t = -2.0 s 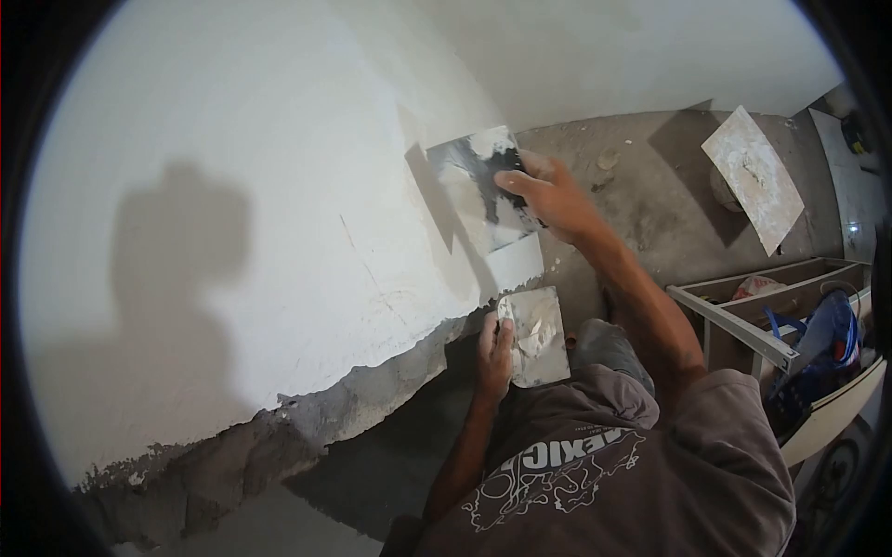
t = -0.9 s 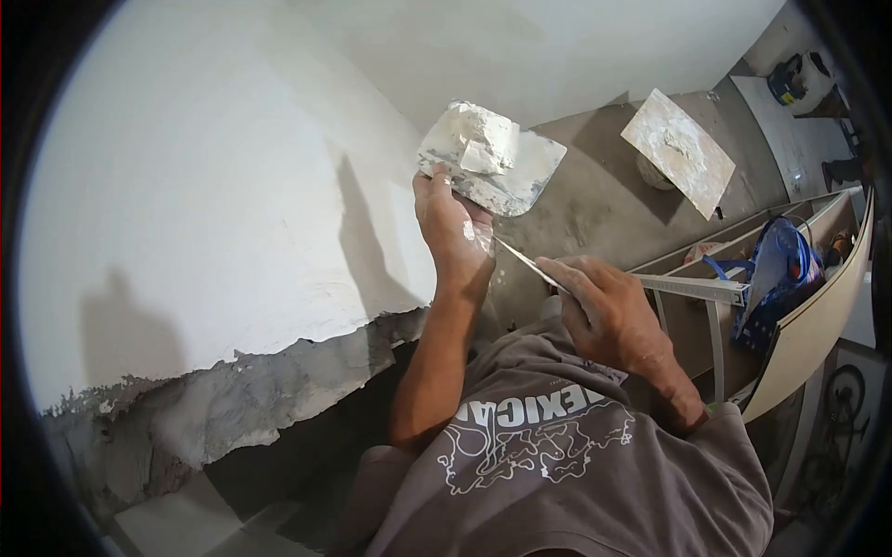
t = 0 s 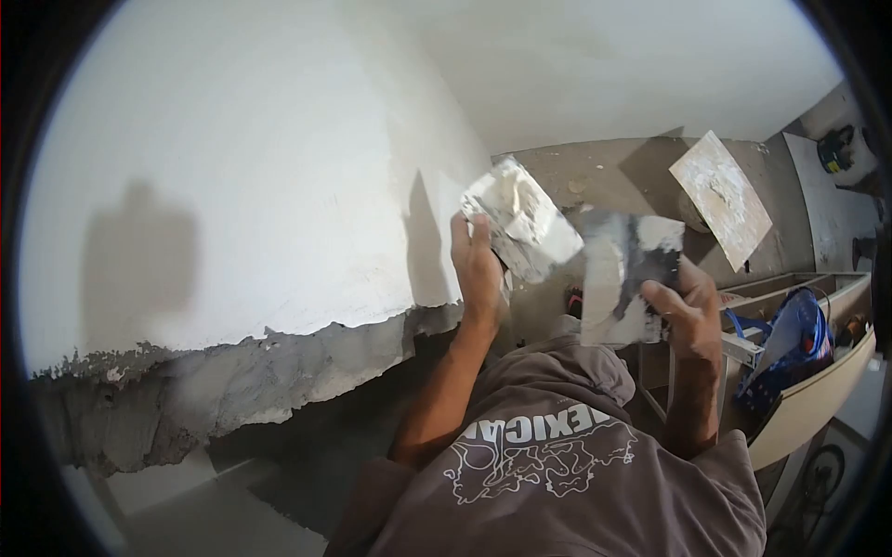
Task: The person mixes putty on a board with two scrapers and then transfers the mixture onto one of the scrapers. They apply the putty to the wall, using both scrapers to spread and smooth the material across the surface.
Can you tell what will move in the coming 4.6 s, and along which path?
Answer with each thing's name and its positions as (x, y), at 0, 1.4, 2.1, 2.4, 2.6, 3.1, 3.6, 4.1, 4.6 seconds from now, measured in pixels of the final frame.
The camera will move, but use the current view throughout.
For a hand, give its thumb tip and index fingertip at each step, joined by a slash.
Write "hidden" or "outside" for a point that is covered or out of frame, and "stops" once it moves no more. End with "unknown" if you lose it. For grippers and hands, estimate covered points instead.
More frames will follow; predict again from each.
dark steel putty scraper: (630, 277) (380, 142) (456, 170) (429, 153) (406, 134) (403, 266) (440, 185) (425, 295) (414, 111)
putty-covered wide scraper: (521, 221) (514, 313) (527, 304) (522, 306) (522, 309) (530, 301) (526, 315) (528, 315) (517, 316)
left hand: (479, 216)/(483, 203) (489, 297)/(493, 291) (501, 295)/(506, 290) (496, 297)/(502, 294) (494, 298)/(500, 294) (494, 306)/(494, 298) (501, 306)/(506, 306) (501, 310)/(499, 302) (491, 307)/(492, 300)
right hand: (650, 276)/(636, 262) (402, 180)/(389, 139) (457, 168)/(462, 174) (432, 155)/(436, 162) (415, 150)/(414, 146) (447, 291)/(417, 253) (450, 193)/(442, 188) (458, 321)/(429, 284) (429, 127)/(429, 120)

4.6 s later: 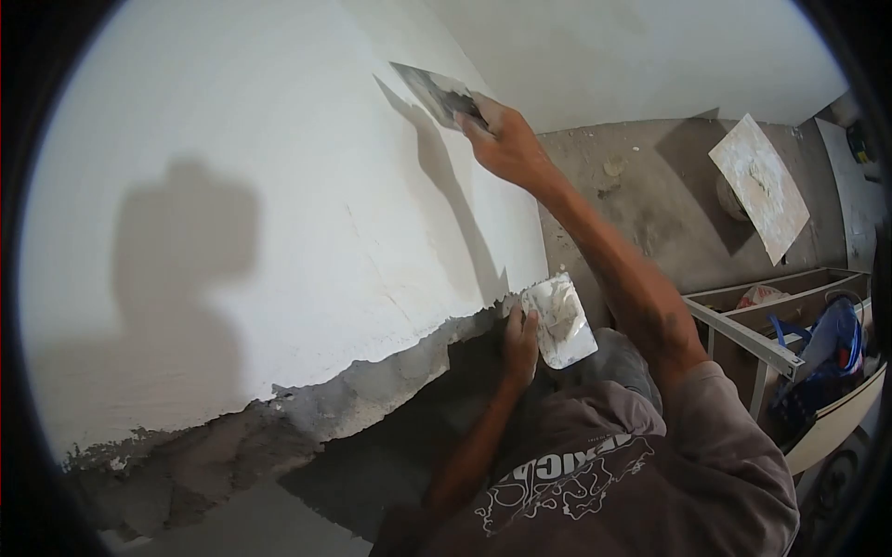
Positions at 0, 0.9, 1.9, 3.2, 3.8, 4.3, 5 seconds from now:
dark steel putty scraper: (439, 96) (415, 221) (427, 287) (461, 330) (474, 177) (483, 165) (480, 200)
left hand: (531, 311)/(532, 302) (523, 308)/(522, 296) (532, 317)/(529, 300) (549, 329)/(538, 301) (539, 318)/(539, 316) (532, 317)/(534, 313) (531, 314)/(532, 304)
right hand: (458, 115)/(457, 106) (455, 249)/(434, 202) (469, 318)/(439, 276) (500, 364)/(484, 327) (484, 194)/(478, 186) (490, 176)/(488, 171) (494, 233)/(487, 208)

